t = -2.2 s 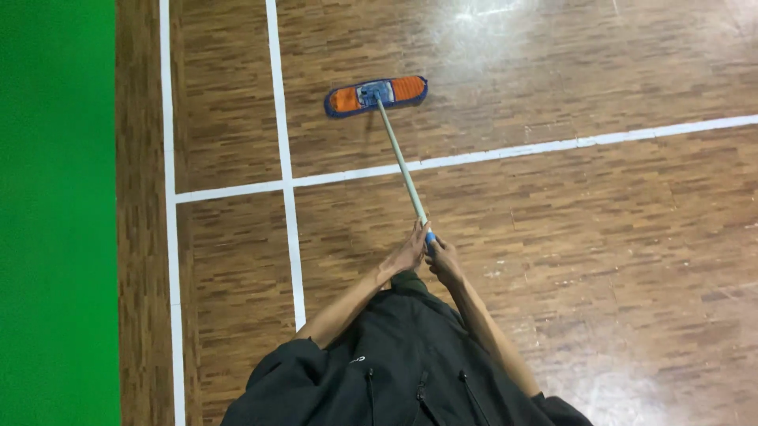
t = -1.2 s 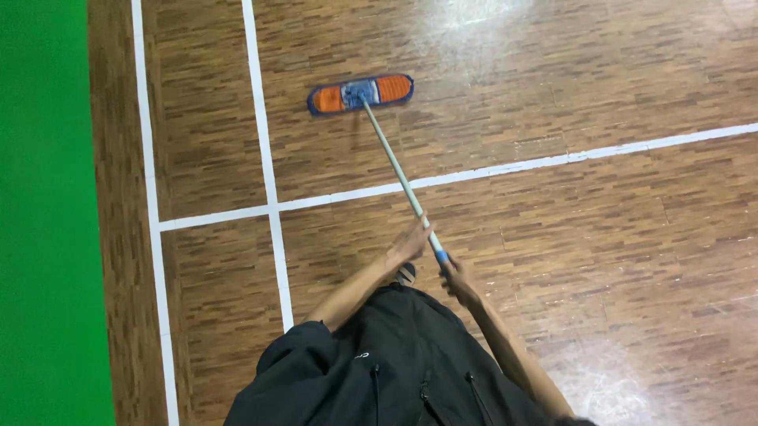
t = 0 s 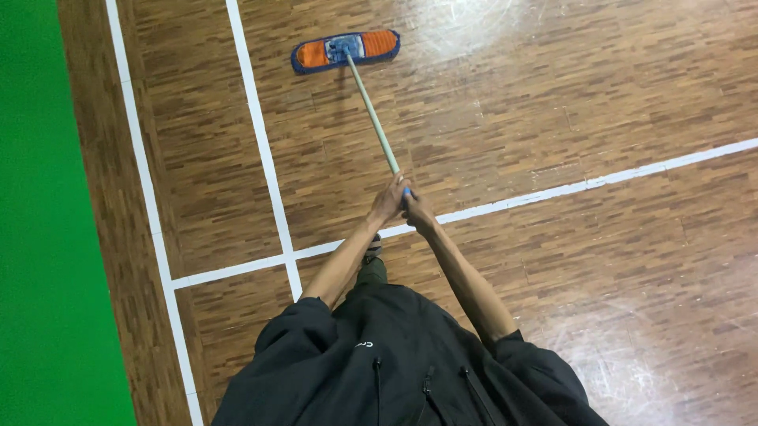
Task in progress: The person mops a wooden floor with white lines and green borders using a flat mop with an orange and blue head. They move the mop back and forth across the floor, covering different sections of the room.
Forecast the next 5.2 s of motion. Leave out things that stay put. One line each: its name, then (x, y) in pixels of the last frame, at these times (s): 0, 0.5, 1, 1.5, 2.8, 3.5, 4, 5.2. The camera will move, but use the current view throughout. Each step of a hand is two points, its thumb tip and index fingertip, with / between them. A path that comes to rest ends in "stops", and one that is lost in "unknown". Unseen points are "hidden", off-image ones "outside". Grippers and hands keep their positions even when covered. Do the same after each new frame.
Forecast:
flat mop with orange and blue head: (371, 109) (392, 158) (399, 180) (363, 104) (391, 153) (352, 71) (365, 94) outside
left hand: (403, 203)/(411, 183) (440, 245)/(446, 240) (434, 298)/(453, 265) (393, 260)/(387, 225) (425, 245)/(437, 214) (375, 187)/(368, 148) (411, 196)/(411, 170) (392, 58)/(394, 24)
right hand: (404, 192)/(406, 190) (444, 269)/(445, 257) (448, 287)/(449, 277) (397, 169)/(394, 170) (435, 246)/(436, 239) (387, 156)/(391, 151) (407, 201)/(414, 189) (410, 50)/(411, 53)

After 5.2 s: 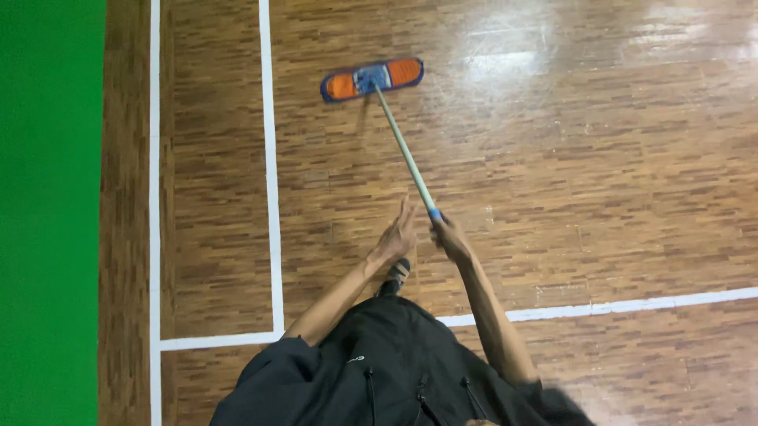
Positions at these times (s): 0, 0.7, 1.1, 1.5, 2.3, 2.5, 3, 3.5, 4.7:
flat mop with orange and blue head: (398, 135) (419, 162) (404, 125) (382, 77) (360, 30) (369, 51) (351, 17) (351, 2) outside
left hand: (413, 233)/(420, 201) (444, 255)/(460, 240) (429, 232)/(446, 200) (400, 191)/(400, 158) (353, 112)/(352, 80) (372, 118)/(380, 87) (364, 112)/(379, 73) (341, 98)/(341, 66) (367, 38)/(362, 12)
right hand: (433, 215)/(434, 210) (457, 265)/(455, 262) (436, 218)/(438, 211) (409, 150)/(411, 154) (390, 111)/(393, 116) (404, 140)/(410, 138) (376, 103)/(379, 107) (376, 78)/(379, 84) (378, 47)/(383, 50)

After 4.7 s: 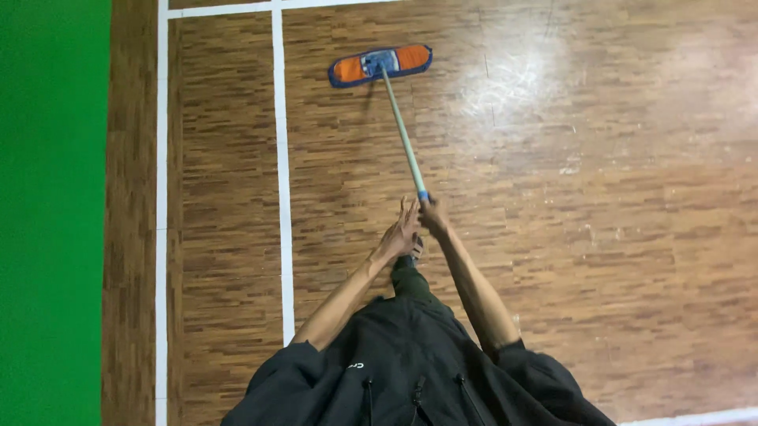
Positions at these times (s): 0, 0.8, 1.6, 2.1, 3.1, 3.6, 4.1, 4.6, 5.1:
flat mop with orange and blue head: (399, 120) (418, 107) (417, 66) outside (392, 12) outside outside outside outside
left hand: (421, 228)/(416, 200) (442, 186)/(454, 163) (437, 150)/(448, 119) (408, 98)/(405, 64) (410, 98)/(405, 58) outside outside (437, 14)/outside outside
right hand: (422, 198)/(424, 194) (452, 201)/(454, 196) (443, 151)/(446, 150) (416, 64)/(416, 69) (420, 111)/(420, 113) (405, 7)/(405, 14) (419, 4)/(423, 9) (464, 12)/(462, 23) outside

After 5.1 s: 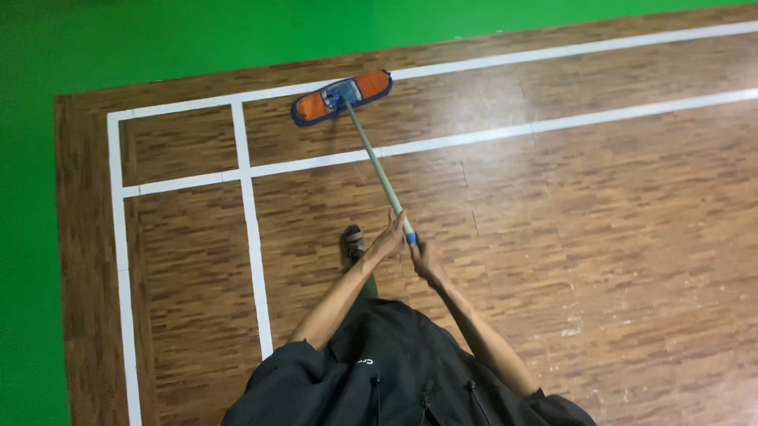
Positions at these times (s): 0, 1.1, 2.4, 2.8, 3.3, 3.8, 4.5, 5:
flat mop with orange and blue head: (372, 154) (342, 20) outside outside outside outside outside outside
left hand: (404, 243)/(405, 207) (351, 147)/(342, 129) outside outside outside outside outside outside
right hand: (409, 242)/(409, 245) (403, 82)/(409, 73) outside outside outside outside outside outside

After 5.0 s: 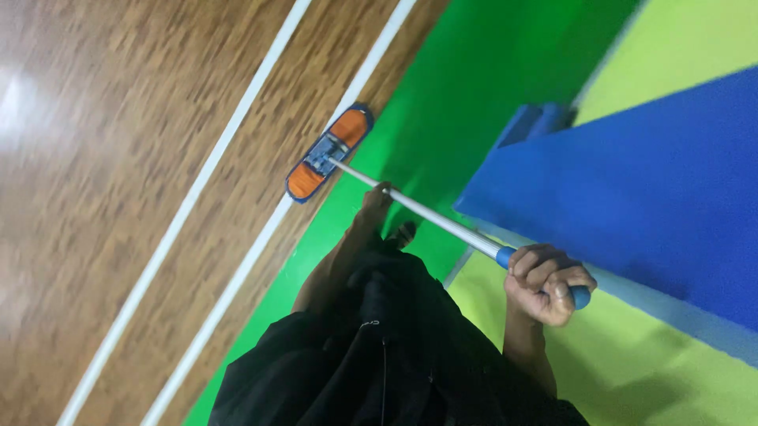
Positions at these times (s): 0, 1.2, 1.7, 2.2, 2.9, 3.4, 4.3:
flat mop with orange and blue head: (412, 205) (379, 246) (374, 237) (382, 222) (382, 225) (370, 223) (309, 170)
left hand: (393, 180)/(392, 187) (374, 209)/(374, 209) (376, 203)/(380, 211) (386, 194)/(384, 203) (394, 198)/(396, 205) (391, 206)/(388, 214) (360, 189)/(354, 189)
right hand: (560, 288)/(549, 295) (475, 353)/(478, 346) (481, 349)/(480, 343) (501, 301)/(500, 294) (495, 313)/(469, 266) (489, 306)/(451, 288) (393, 233)/(393, 219)

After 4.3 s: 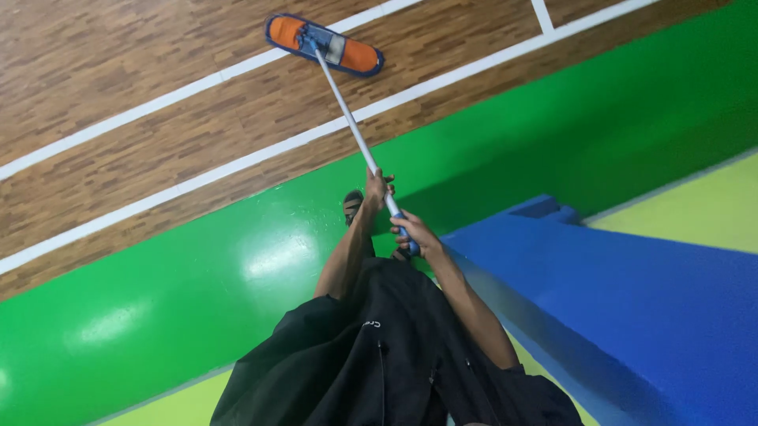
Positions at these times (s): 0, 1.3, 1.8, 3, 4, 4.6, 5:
flat mop with orange and blue head: (351, 118) (341, 45) (318, 8) outside (306, 2) outside outside
left hand: (380, 166)/(374, 163) (371, 163)/(367, 167) (352, 130)/(345, 107) (396, 95)/(398, 81) (356, 119)/(333, 110) (346, 62)/(321, 51) outside
right hand: (388, 218)/(393, 208) (383, 139)/(389, 127) (369, 117)/(375, 104) (397, 101)/(400, 81) (316, 75)/(332, 77) (315, 44)/(319, 46) outside

